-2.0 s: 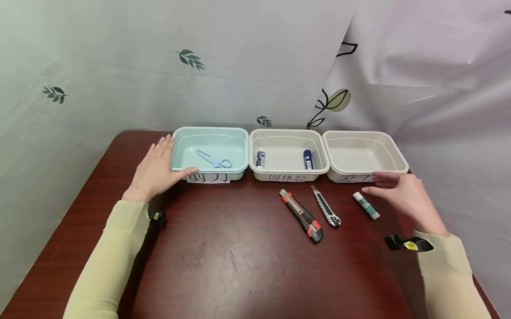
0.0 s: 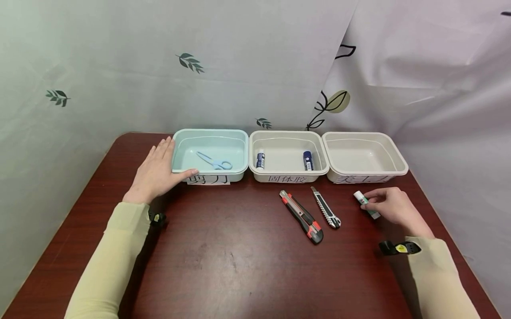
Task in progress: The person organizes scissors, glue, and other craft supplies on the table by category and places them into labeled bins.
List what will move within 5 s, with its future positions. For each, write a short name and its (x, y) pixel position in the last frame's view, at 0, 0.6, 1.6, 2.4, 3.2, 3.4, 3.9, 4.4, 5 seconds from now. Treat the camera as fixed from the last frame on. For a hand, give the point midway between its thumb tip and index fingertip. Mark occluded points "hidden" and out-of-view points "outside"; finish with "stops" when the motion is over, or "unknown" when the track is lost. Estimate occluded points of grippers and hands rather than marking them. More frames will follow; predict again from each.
green and white glue stick: (366, 205) (364, 199) (341, 196) (328, 189) (322, 173) (321, 167) (314, 151) (312, 138) (305, 138)
right hand: (363, 204) (360, 199) (338, 195) (325, 189) (321, 172) (318, 165) (313, 148) (310, 134) (303, 134)

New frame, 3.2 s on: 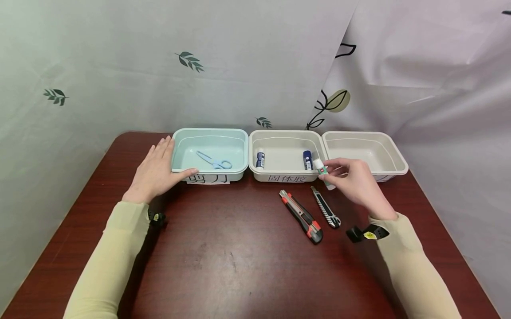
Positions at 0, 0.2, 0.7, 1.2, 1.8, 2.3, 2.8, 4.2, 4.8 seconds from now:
green and white glue stick: (323, 174) (322, 168) (316, 152) (314, 139) (307, 139) (298, 162) stops
right hand: (321, 172) (318, 165) (314, 147) (310, 134) (303, 134) (297, 137) (296, 139) (309, 146) (318, 154)

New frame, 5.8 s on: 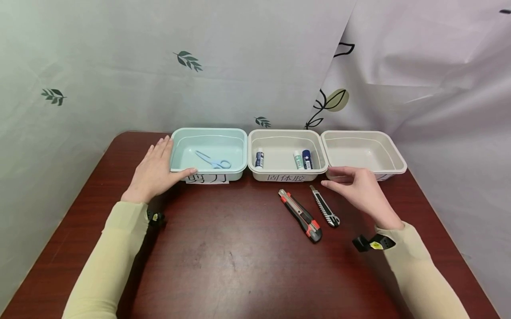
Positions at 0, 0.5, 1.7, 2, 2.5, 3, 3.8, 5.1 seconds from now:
black and white utility knife: (325, 206) (325, 206) (324, 207) (324, 207) (324, 206) (328, 205) (343, 192) (368, 157)
right hand: (323, 177) (322, 190) (318, 203) (317, 203) (320, 203) (325, 202) (340, 190) (365, 151)

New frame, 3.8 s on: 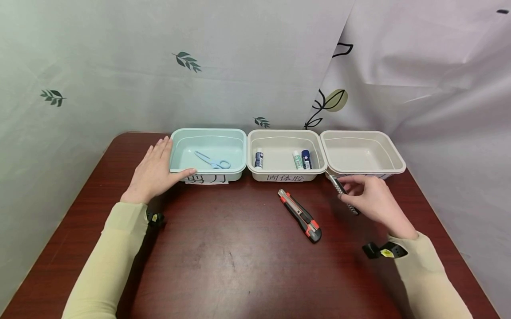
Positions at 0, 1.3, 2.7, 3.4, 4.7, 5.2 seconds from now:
black and white utility knife: (342, 192) (367, 157) (352, 155) stops
right hand: (339, 190) (364, 151) (370, 142) (371, 129) (319, 166) (295, 195)

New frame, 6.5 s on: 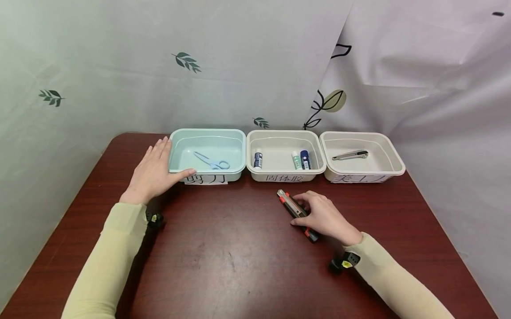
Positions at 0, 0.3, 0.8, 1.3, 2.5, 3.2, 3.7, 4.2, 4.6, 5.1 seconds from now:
red and black utility knife: (298, 214) (298, 214) (298, 214) (297, 215) (311, 195) (321, 181) (334, 169) (354, 152) (361, 144) (363, 143)
right hand: (289, 213) (290, 212) (290, 211) (290, 210) (304, 190) (317, 176) (330, 163) (349, 145) (357, 137) (360, 138)

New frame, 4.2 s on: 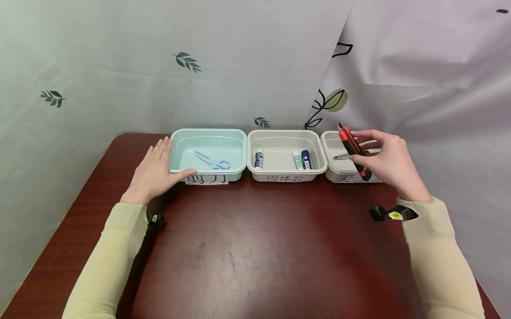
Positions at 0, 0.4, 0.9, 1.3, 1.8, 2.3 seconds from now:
red and black utility knife: (354, 152) (362, 144) (365, 143) (360, 153) (353, 164) (355, 165)
right hand: (350, 145) (358, 137) (361, 138) (358, 152) (355, 158) (356, 145)

